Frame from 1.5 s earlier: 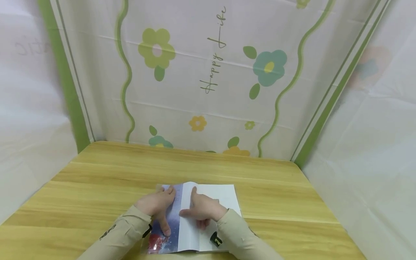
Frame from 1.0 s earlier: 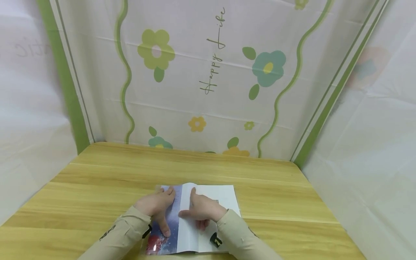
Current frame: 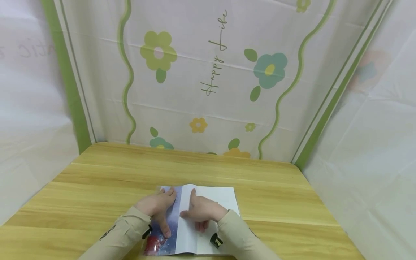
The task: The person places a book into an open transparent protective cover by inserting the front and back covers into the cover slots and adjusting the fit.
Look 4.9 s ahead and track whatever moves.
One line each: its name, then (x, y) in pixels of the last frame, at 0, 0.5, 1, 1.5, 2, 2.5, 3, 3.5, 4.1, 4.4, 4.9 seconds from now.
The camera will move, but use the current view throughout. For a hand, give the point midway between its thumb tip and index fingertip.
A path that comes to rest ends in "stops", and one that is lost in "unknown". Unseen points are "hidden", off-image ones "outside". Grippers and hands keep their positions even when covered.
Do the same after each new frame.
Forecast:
right hand: (186, 204) (185, 205) (185, 206) (186, 205) (185, 204) (184, 204) (183, 206) (183, 206) (219, 199) (226, 194) (226, 193)

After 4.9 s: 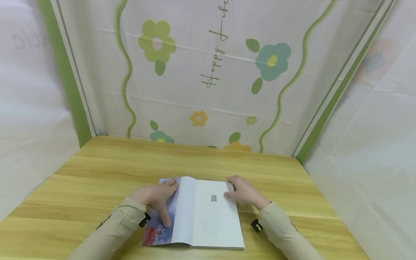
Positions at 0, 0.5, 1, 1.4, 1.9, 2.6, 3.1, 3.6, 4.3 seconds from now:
left hand: (174, 204) (179, 209) (179, 213) stops

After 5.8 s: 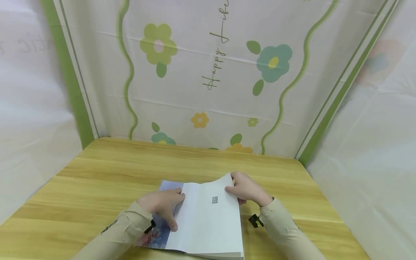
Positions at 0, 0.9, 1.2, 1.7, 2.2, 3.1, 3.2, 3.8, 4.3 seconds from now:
transparent protective book cover: (156, 234) hidden hidden (156, 225) stops
left hand: (179, 214) (214, 210) (219, 210) (227, 208) (232, 209) (236, 207) (236, 207) (232, 204) (222, 203)
right hand: (228, 189) (228, 188) (228, 188) (228, 185) (227, 185) (227, 185) (226, 184) (225, 185) (225, 179)

